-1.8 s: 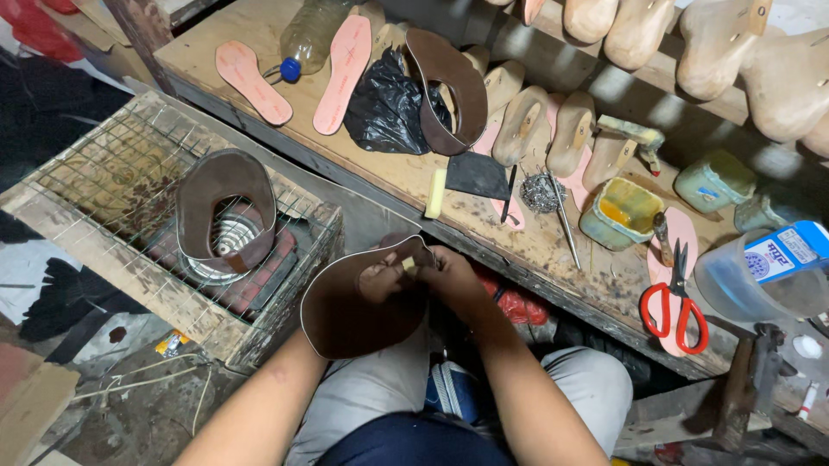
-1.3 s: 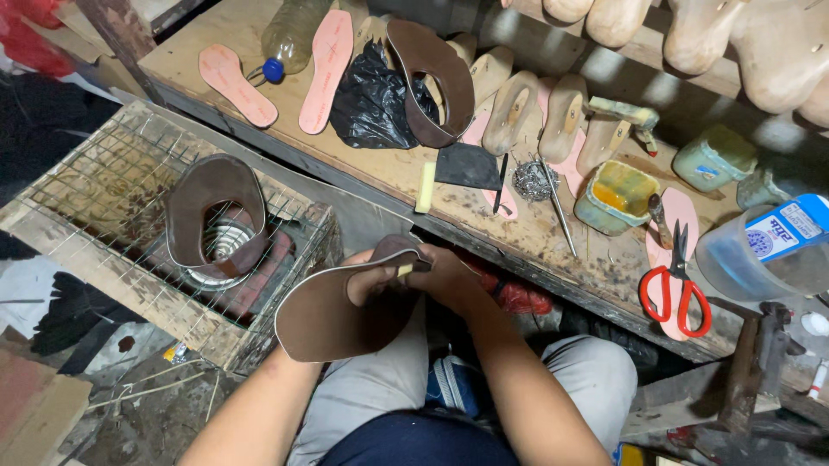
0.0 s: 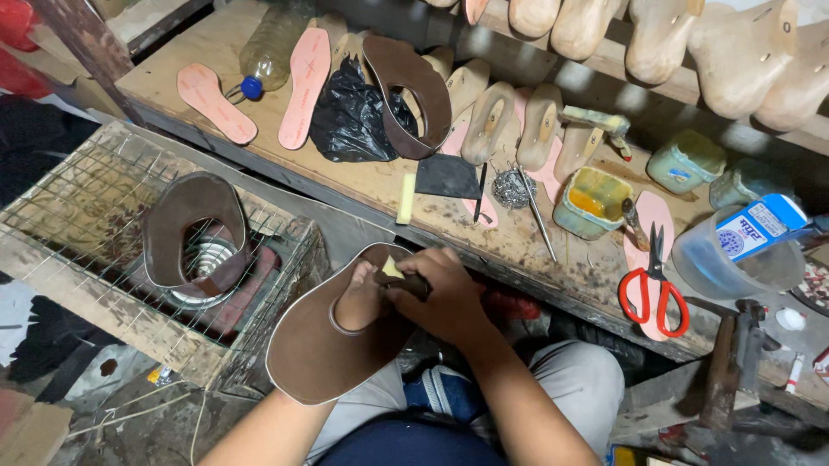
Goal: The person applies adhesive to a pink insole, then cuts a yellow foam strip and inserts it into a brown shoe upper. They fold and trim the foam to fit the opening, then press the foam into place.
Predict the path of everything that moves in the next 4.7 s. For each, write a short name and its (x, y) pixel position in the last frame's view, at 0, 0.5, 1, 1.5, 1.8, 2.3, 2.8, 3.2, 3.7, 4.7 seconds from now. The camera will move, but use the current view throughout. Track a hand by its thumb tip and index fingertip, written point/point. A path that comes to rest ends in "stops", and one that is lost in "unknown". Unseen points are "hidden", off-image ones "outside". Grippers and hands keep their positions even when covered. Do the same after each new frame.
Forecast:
brown leather shoe upper: (343, 326) (364, 341) (409, 300) (434, 257) (430, 259) (409, 271) (412, 251) (378, 274) (393, 253) (379, 246)
left hand: (391, 285)/(382, 268) (425, 325)/(435, 294) (408, 234)/(424, 227) (414, 251)/(428, 246) (406, 242)/(413, 241) (404, 237)/(419, 235) (398, 237)/(410, 233) (396, 242)/(412, 230) (410, 256)/(420, 242) (426, 262)/(439, 243)
right hand: (398, 298)/(406, 271) (403, 291)/(408, 289) (421, 245)/(413, 245) (433, 243)/(427, 252) (417, 259)/(422, 254) (410, 252)/(405, 250) (414, 254)/(427, 265) (410, 257)/(428, 259) (426, 259)/(423, 264) (428, 244)/(424, 239)

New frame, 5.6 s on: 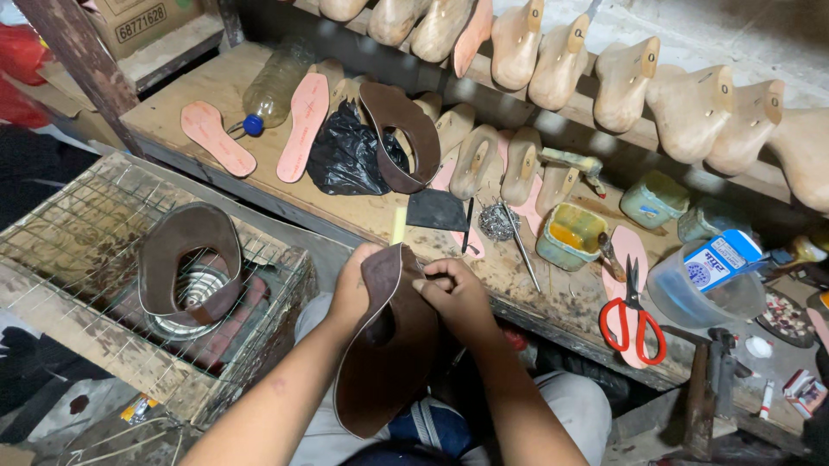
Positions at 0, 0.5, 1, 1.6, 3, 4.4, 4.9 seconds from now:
brown leather shoe upper: (386, 337) (380, 335) (382, 340) (382, 353) (378, 313) (381, 323) (402, 325)
left hand: (396, 268)/(392, 259) (391, 258)/(392, 247) (393, 265)/(395, 259) (407, 284)/(411, 271) (399, 280)/(419, 263) (403, 278)/(415, 262) (411, 281)/(416, 267)

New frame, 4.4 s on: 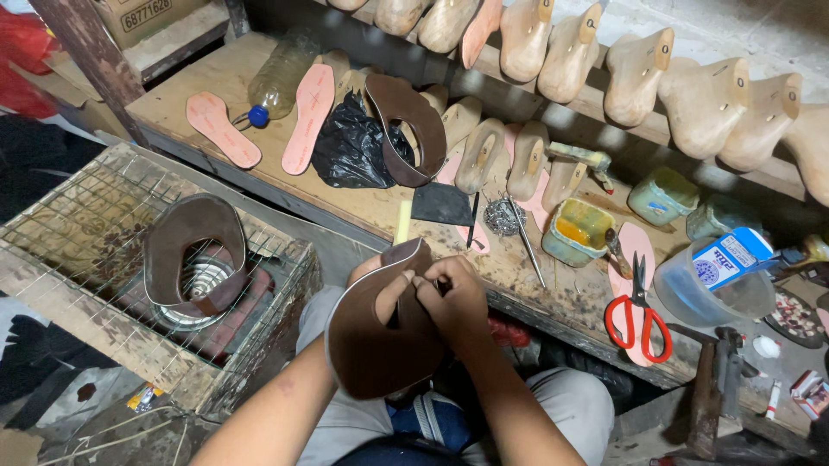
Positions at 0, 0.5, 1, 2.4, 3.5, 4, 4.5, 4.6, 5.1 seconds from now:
brown leather shoe upper: (383, 324) (405, 326) (422, 327) (427, 265) (402, 314) (405, 298) (393, 304) (393, 301) (406, 308)
left hand: (406, 278)/(419, 262) (415, 281)/(420, 267) (411, 277)/(416, 270) (420, 264)/(430, 270) (422, 268)/(435, 263) (396, 260)/(410, 251) (396, 248)/(392, 252) (405, 253)/(392, 251) (395, 260)/(399, 256)
right hand: (416, 281)/(431, 278) (427, 274)/(440, 270) (424, 279)/(430, 276) (429, 267)/(439, 268) (430, 273)/(434, 276) (438, 258)/(429, 262) (402, 285)/(409, 288) (409, 279)/(416, 280) (409, 279)/(424, 284)

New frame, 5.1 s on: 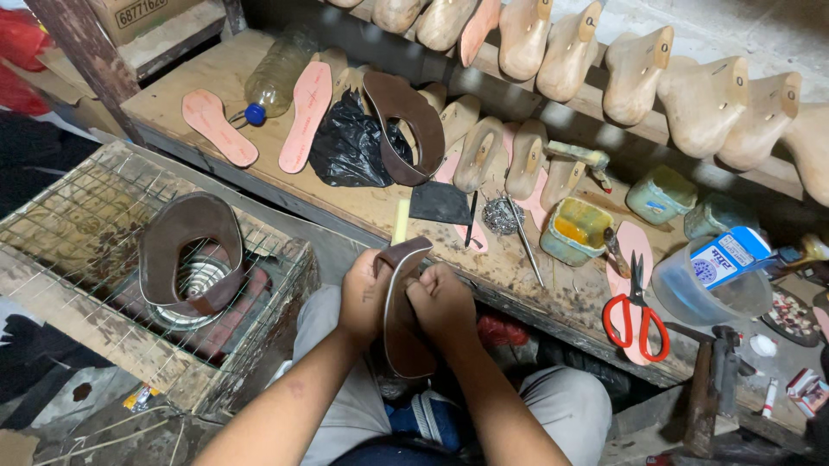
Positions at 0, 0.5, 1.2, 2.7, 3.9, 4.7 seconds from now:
brown leather shoe upper: (405, 311) (371, 307) (386, 344) (376, 320) (403, 330) (392, 320)
left hand: (395, 261)/(399, 257) (400, 280)/(414, 267) (403, 271)/(405, 265) (390, 249)/(395, 242) (407, 264)/(414, 253) (406, 247)/(413, 236)
right hand: (409, 280)/(424, 285) (418, 280)/(421, 290) (408, 294)/(416, 288) (404, 295)/(419, 276) (414, 275)/(442, 257) (422, 269)/(428, 275)

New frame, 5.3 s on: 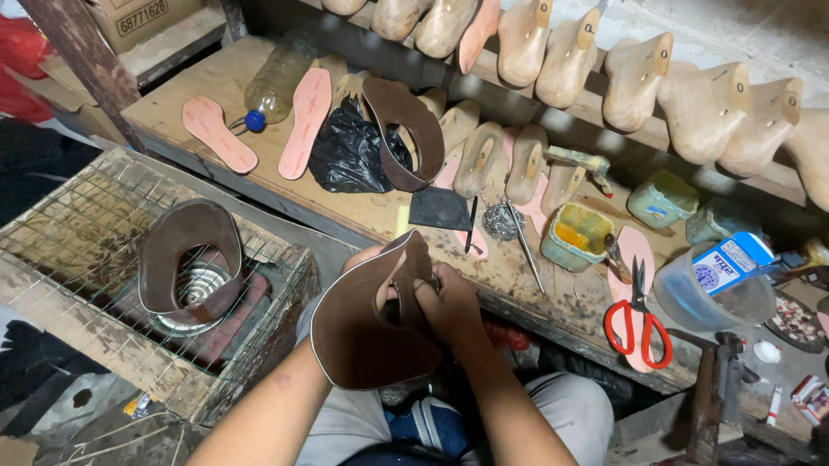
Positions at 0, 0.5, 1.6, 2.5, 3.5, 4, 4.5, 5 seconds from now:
brown leather shoe upper: (376, 317) (392, 317) (335, 263) (411, 326) (331, 281) (351, 305) (347, 311) (354, 304)
red-handled scissors: (637, 313) (637, 313) (634, 317) (485, 289) (474, 360) (455, 347) stops
left hand: (406, 266)/(416, 254) (420, 268)/(435, 261) (342, 235)/(352, 208) (439, 268)/(449, 247) (374, 261)/(389, 239) (413, 245)/(430, 249) (397, 282)/(412, 277) (395, 265)/(412, 259)
right hand: (418, 281)/(422, 272) (423, 282)/(428, 283) (621, 333)/(645, 345) (451, 292)/(476, 279) (467, 373)/(468, 375) (454, 366)/(458, 373) (449, 367)/(453, 373) (448, 369)/(452, 368)

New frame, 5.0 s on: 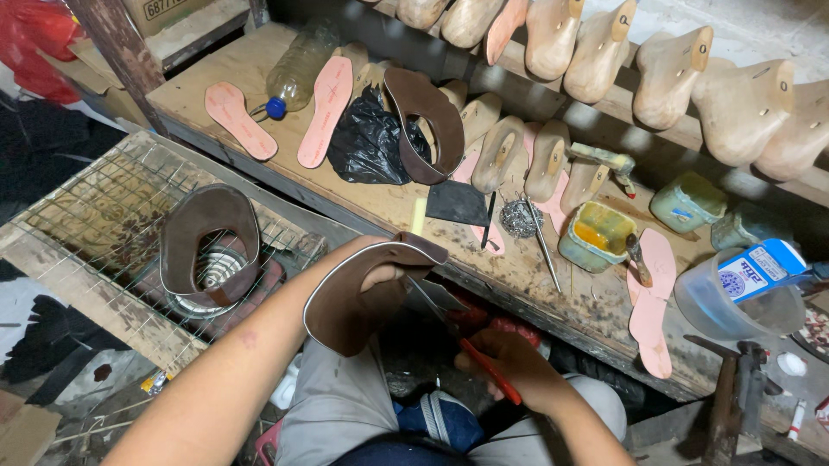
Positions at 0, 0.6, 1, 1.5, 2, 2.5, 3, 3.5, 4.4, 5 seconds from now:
brown leather shoe upper: (365, 291) (361, 288) (362, 300) (420, 325) (430, 358) (430, 352) (430, 358) (430, 346) (416, 365) (405, 376)
red-handled scissors: (466, 342) (470, 345) (572, 283) (578, 282) (604, 306) stops
left hand: (410, 253)/(427, 249) (402, 246)/(418, 236) (377, 243)/(387, 225) (399, 249)/(407, 249) (429, 282)/(433, 276) (436, 284)/(441, 267) (433, 277)/(433, 276) (423, 302)/(434, 271) (405, 271)/(415, 274) (411, 279)/(435, 285)
right hand: (460, 364)/(464, 363) (467, 363)/(474, 353) (581, 309)/(603, 294) (568, 286)/(579, 274) (441, 296)/(443, 287) (454, 275)/(460, 269) (438, 274)/(441, 274) (453, 278)/(449, 266) (430, 278)/(431, 279) (449, 313)/(453, 291)

